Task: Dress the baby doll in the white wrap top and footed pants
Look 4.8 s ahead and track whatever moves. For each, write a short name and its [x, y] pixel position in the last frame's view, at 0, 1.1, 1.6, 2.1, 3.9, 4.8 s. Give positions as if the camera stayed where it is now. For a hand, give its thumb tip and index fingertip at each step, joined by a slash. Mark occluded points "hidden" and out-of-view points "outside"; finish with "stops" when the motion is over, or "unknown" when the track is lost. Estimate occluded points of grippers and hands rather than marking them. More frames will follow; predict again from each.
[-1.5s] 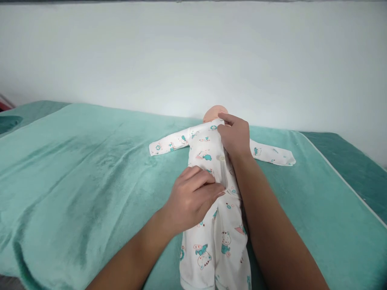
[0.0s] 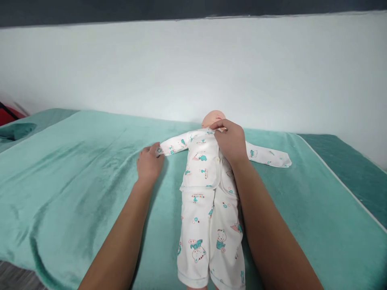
left hand: [162, 154]/[159, 142] [152, 142]/[149, 135] [150, 145]/[146, 138] [148, 146]/[145, 139] unknown
right hand: [220, 134]/[211, 129] [223, 130]/[217, 123] [221, 133]/[228, 136] [221, 129]/[217, 132] [252, 268]/[241, 251] [269, 250]/[271, 264]

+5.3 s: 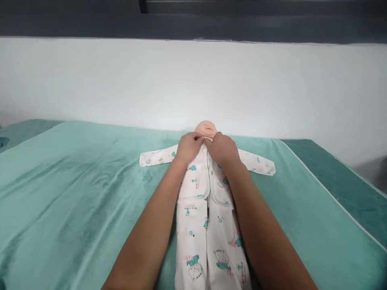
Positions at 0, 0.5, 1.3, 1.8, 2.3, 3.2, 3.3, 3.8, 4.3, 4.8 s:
left hand: [203, 138]/[206, 141] [208, 135]/[208, 137] [208, 137]/[205, 137] [206, 141]/[203, 136] [199, 147]/[200, 148] [207, 154]/[207, 155] [208, 153]/[207, 154] [208, 153]/[206, 154] [208, 154]/[206, 154] [206, 155]/[202, 153]
right hand: [207, 139]/[212, 142] [211, 135]/[209, 138] [205, 143]/[208, 140] [204, 145]/[204, 136] [206, 157]/[208, 149] [210, 154]/[210, 154] [210, 155]/[210, 154] [207, 158]/[209, 154] [207, 160]/[208, 155] [206, 161]/[207, 157]

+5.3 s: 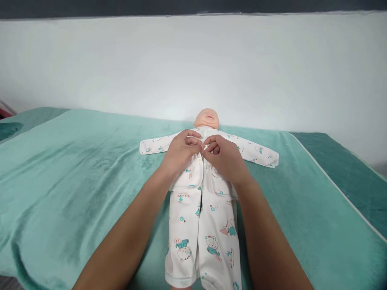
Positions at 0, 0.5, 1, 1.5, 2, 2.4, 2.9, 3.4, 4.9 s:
left hand: [202, 147]/[201, 137] [203, 151]/[201, 142] [202, 149]/[203, 143] [202, 160]/[198, 162] [205, 162]/[200, 163] [206, 162]/[203, 161] [208, 163]/[203, 161] [205, 168]/[201, 162] [200, 149]/[203, 148]
right hand: [204, 150]/[204, 147] [207, 146]/[204, 145] [212, 144]/[208, 141] [205, 162]/[221, 169] [208, 157]/[219, 168] [205, 154]/[213, 169] [207, 155]/[210, 167] [207, 161]/[208, 163] [224, 147]/[223, 143]

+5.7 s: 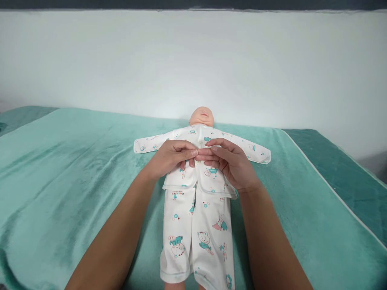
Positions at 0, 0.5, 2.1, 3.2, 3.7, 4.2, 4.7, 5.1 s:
left hand: [199, 150]/[197, 158] [193, 136]/[198, 137] [192, 137]/[195, 128] [141, 152]/[141, 143] [131, 149]/[135, 141] [137, 156]/[140, 140] [140, 155]/[145, 141] [142, 152]/[147, 141]

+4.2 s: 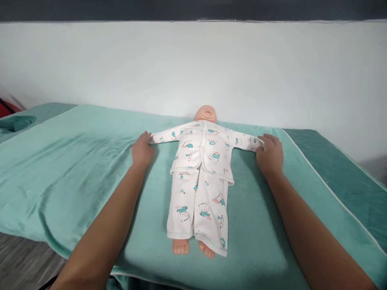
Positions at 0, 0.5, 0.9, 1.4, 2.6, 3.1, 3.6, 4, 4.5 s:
right hand: [262, 147]/[258, 138] [215, 127]/[212, 121] [204, 122]/[203, 122] [208, 123]/[204, 121] [209, 121]/[210, 117] [210, 122]/[213, 117] [214, 129]/[213, 119] [209, 129]/[209, 116] [207, 129]/[205, 116]

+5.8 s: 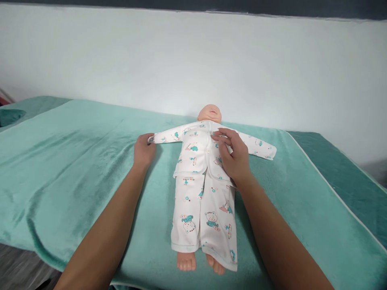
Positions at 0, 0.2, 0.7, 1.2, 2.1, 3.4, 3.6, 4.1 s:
left hand: [152, 142]/[155, 134] [166, 140]/[174, 126] [195, 144]/[210, 134] [195, 143]/[209, 136] [195, 142]/[206, 133] [195, 145]/[206, 135] [196, 144]/[207, 134] [196, 145]/[210, 130]

